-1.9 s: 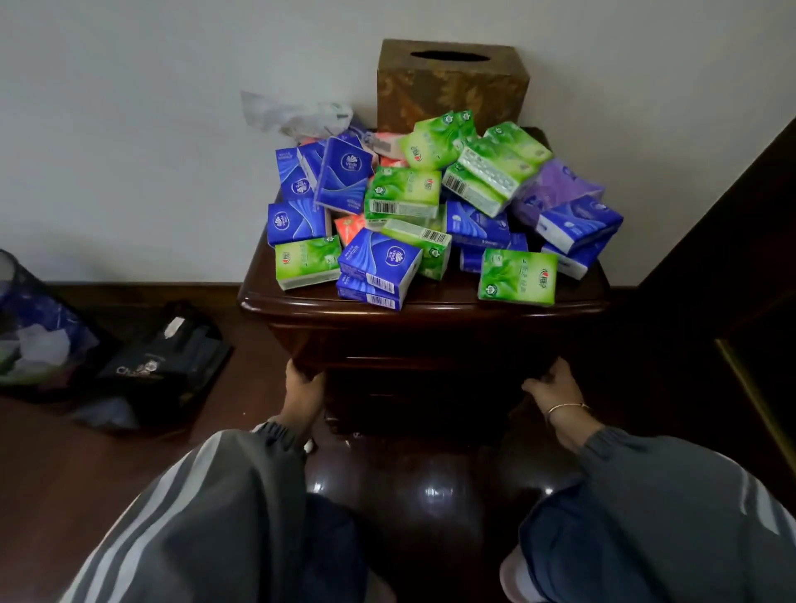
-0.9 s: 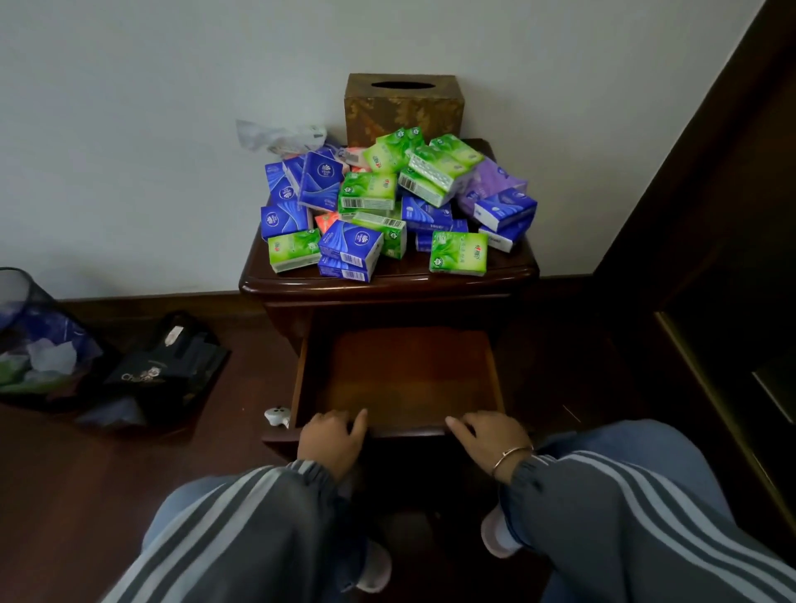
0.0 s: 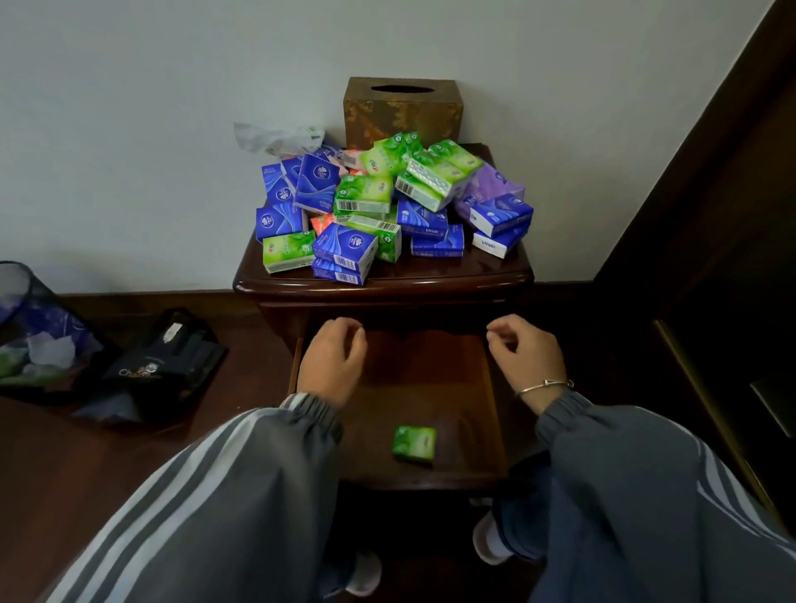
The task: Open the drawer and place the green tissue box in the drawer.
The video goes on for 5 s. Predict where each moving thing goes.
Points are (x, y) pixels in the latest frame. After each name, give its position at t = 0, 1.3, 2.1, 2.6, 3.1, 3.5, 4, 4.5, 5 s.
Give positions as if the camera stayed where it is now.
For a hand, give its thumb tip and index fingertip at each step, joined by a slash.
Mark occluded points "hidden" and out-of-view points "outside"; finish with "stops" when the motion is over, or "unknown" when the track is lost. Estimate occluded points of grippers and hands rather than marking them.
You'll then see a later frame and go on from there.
green tissue pack: (414, 444) (346, 379) (255, 342) (302, 328) (244, 310) (238, 336) (278, 384) (308, 386) (314, 386)
green tissue pack: (363, 195) (363, 195) (363, 195) (363, 195) (363, 195) (360, 192) (398, 276) (441, 432) (436, 448)
blue tissue pack: (345, 246) (345, 246) (343, 256) (342, 297) (307, 328) (297, 358) (320, 405) (341, 409) (347, 410)
blue tissue pack: (338, 271) (338, 271) (335, 276) (332, 319) (261, 331) (251, 356) (286, 398) (310, 401) (317, 400)
left hand: (358, 331)/(359, 328) (356, 398)/(341, 382) (277, 333)/(289, 335) (297, 291)/(349, 297) (287, 320)/(280, 307) (279, 354)/(275, 343) (316, 396)/(302, 391) (340, 399)/(324, 390) (343, 399)/(324, 391)
right hand: (490, 332)/(487, 329) (384, 247)/(385, 233) (348, 292)/(339, 233) (337, 336)/(334, 274) (355, 224)/(357, 202) (364, 205)/(379, 170) (380, 304)/(416, 256) (429, 450)/(466, 399) (440, 451)/(420, 421)

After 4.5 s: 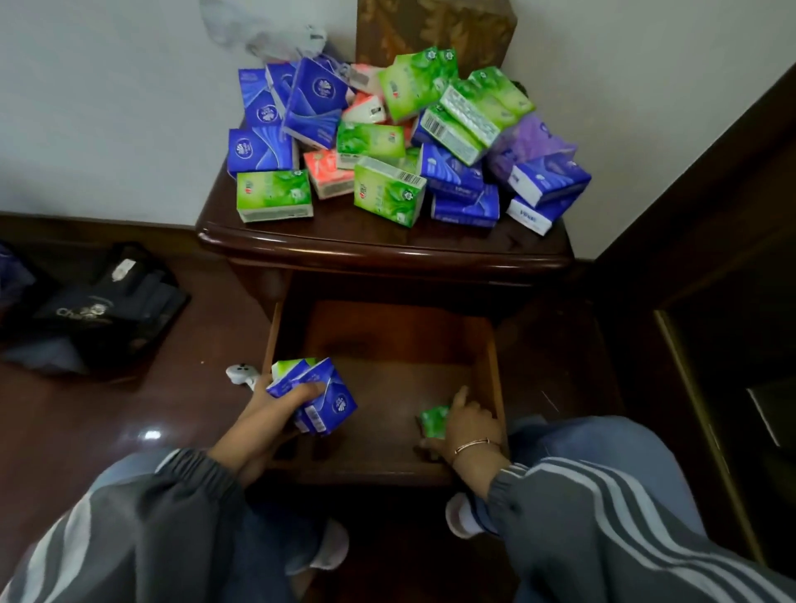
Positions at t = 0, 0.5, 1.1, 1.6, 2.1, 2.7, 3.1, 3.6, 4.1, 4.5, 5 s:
green tissue pack: (289, 369) (295, 369) (326, 383) (358, 389) (393, 411) (431, 434) stops
green tissue pack: (435, 423) (429, 441) (466, 437) stops
blue tissue pack: (326, 395) (333, 396) (365, 409) (439, 372) (519, 353) (494, 358) (452, 381) (328, 421) (285, 428) stops
blue tissue pack: (290, 385) (297, 384) (329, 405) (353, 419) (430, 434) (359, 408) (328, 418) (290, 432) hidden hidden hidden
left hand: (327, 387)/(306, 370) (330, 386)/(305, 369) (363, 402)/(352, 392) (361, 397)/(361, 397) (441, 414)/(428, 416) (366, 397)/(344, 386) (304, 406)/(324, 383) (257, 398)/(261, 394) (262, 392)/(266, 388) (236, 349)/(239, 345) (279, 167)/(262, 126)
right hand: (420, 440)/(464, 385) (431, 441)/(410, 405) (371, 416)/(374, 398) (433, 385)/(433, 376) (510, 358)/(514, 360) (486, 362)/(493, 362) (443, 390)/(453, 386) (321, 433)/(331, 430) (289, 416)/(291, 425) (376, 403)/(368, 375) (414, 231)/(409, 168)

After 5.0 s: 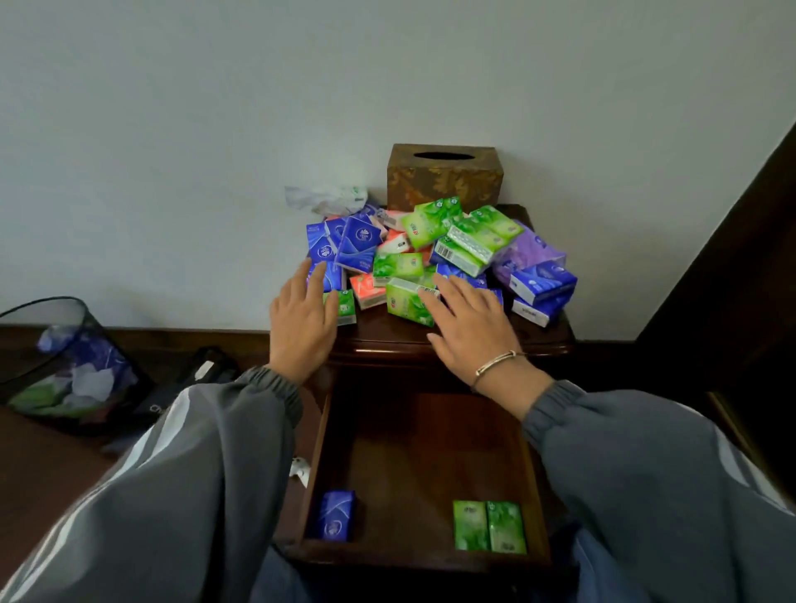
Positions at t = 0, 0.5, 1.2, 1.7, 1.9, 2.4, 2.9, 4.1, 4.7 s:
green tissue pack: (341, 307) (335, 313) (355, 337) (347, 319) (347, 320) (349, 319) (347, 320) (447, 512) (447, 506)
green tissue pack: (410, 301) (402, 301) (342, 333) (337, 317) (335, 317) (336, 316) (336, 319) (426, 516) (400, 518)
green tissue pack: (475, 239) (475, 239) (475, 239) (471, 238) (470, 238) (464, 238) (449, 238) (523, 455) (514, 451)
green tissue pack: (459, 256) (459, 256) (459, 256) (459, 256) (456, 258) (452, 258) (440, 256) (501, 465) (491, 461)
left hand: (331, 292)/(321, 266) (346, 316)/(311, 300) (353, 313)/(368, 318) (349, 300)/(342, 299) (348, 300)/(344, 300) (350, 302)/(344, 301) (351, 303)/(341, 302) (438, 502)/(419, 504) (402, 512)/(379, 486)
right hand: (431, 332)/(424, 287) (427, 311)/(415, 304) (384, 329)/(375, 330) (463, 241)/(495, 209) (459, 261)/(481, 227) (456, 267)/(477, 224) (450, 268)/(463, 218) (500, 476)/(521, 454) (492, 469)/(512, 450)

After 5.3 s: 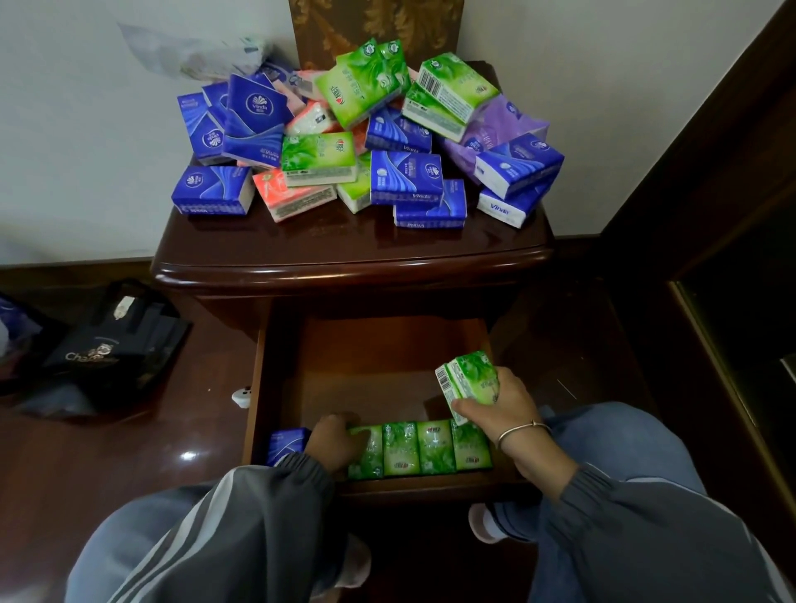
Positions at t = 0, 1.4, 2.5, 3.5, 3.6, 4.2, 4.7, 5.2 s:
green tissue pack: (366, 451) (370, 433) (370, 433) (370, 433) (370, 433) (370, 433) (371, 442) (371, 450)
green tissue pack: (476, 378) (478, 429) (476, 423) (474, 442) stops
green tissue pack: (451, 392) hidden hidden (441, 456) (439, 455) (436, 444) stops
left hand: (366, 429)/(358, 416) (419, 430)/(423, 432) (475, 415)/(478, 395) (469, 427)/(460, 410) (468, 430)/(459, 413) (429, 428)/(414, 399) (381, 423)/(354, 409) (353, 432)/(347, 421)
right hand: (454, 402)/(477, 378) (495, 385)/(488, 410) (503, 377)/(493, 398) (499, 378)/(488, 403) (498, 379)/(487, 403) stops

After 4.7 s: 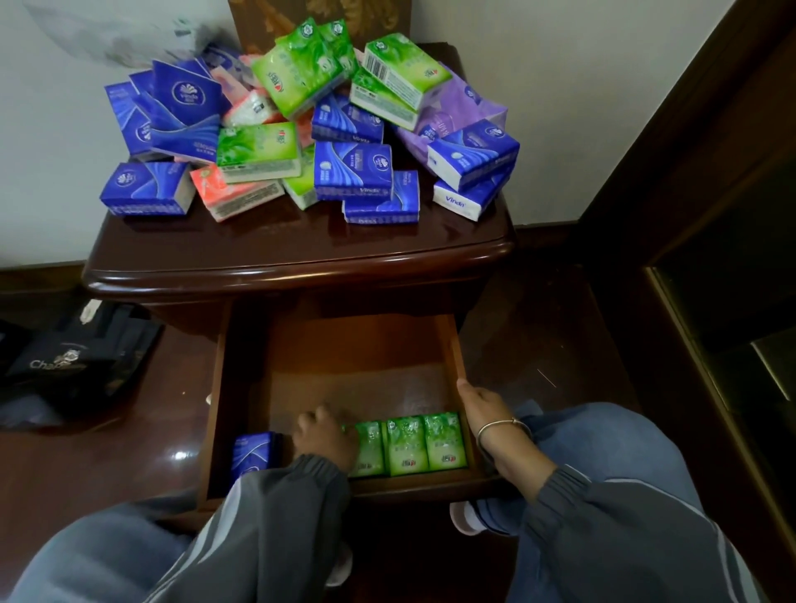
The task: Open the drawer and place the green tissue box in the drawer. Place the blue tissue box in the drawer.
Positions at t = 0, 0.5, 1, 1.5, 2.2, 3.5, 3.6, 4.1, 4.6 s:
blue tissue pack: (353, 170) (353, 170) (353, 170) (353, 170) (402, 190) (132, 275) (138, 279) (134, 291) (151, 291)
blue tissue pack: (384, 201) (384, 201) (384, 201) (384, 201) (415, 210) (163, 246) (165, 250) (159, 263) (178, 262)
green tissue pack: (259, 152) (259, 152) (259, 152) (259, 152) (259, 152) (269, 161) (277, 166) (288, 166) (321, 182)
left hand: (351, 424)/(324, 410) (322, 434)/(317, 423) (311, 417)/(317, 406) (231, 254)/(224, 205) (394, 220)/(387, 158) (172, 283)/(98, 226) (174, 286)/(102, 231) (167, 295)/(99, 240) (184, 298)/(121, 240)
right hand: (463, 375)/(456, 399) (461, 374)/(457, 399) (451, 391)/(453, 405) (488, 206)/(506, 157) (454, 203)/(457, 139) (286, 211)/(282, 152) (288, 216)/(295, 161) (296, 192)/(283, 129) (346, 221)/(322, 160)

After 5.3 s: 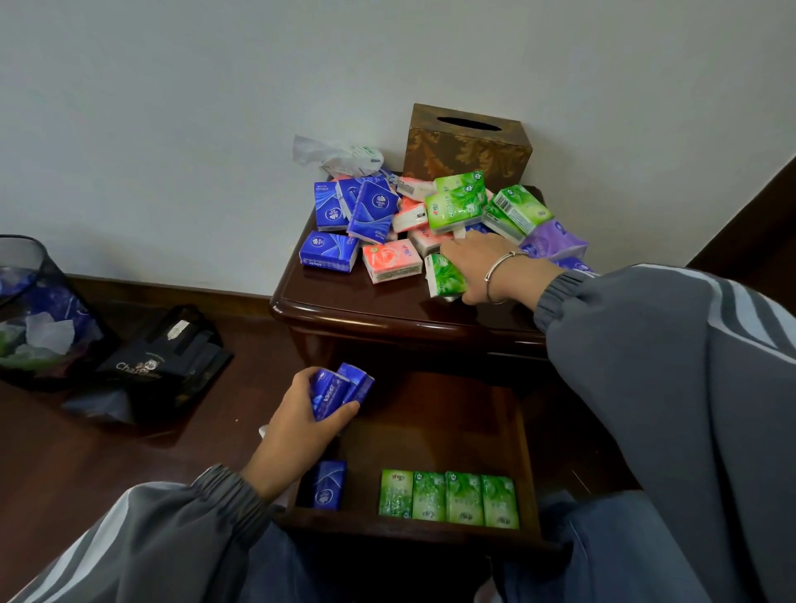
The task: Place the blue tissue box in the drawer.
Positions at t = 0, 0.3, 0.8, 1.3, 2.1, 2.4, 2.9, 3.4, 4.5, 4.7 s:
blue tissue pack: (328, 393) (352, 446) hidden hidden (356, 490) (345, 474) hidden hidden hidden hidden
blue tissue pack: (354, 383) (373, 445) (380, 467) (380, 486) (369, 481) (369, 461) (366, 484) (380, 490) stops
green tissue pack: (448, 276) (453, 273) (520, 370) (518, 385) (507, 384) (501, 387) (496, 388) (475, 418) (433, 461) (427, 466)
green tissue pack: (433, 280) (438, 274) (491, 372) (492, 390) (481, 392) (475, 395) (471, 396) (454, 438) (401, 475) (399, 479)
left hand: (356, 402)/(322, 363) (376, 458)/(341, 434) (389, 474)/(353, 451) (371, 471)/(384, 444) (360, 490)/(380, 457) (358, 466)/(374, 445) (363, 483)/(384, 446) (421, 420)/(421, 429) (402, 459)/(383, 452) (392, 470)/(405, 442)
right hand: (463, 296)/(450, 255) (457, 296)/(461, 252) (479, 397)/(498, 364) (482, 408)/(501, 378) (472, 407)/(493, 379) (468, 411)/(487, 383) (465, 412)/(484, 384) (450, 444)/(458, 426) (408, 462)/(450, 434) (410, 465)/(441, 438)

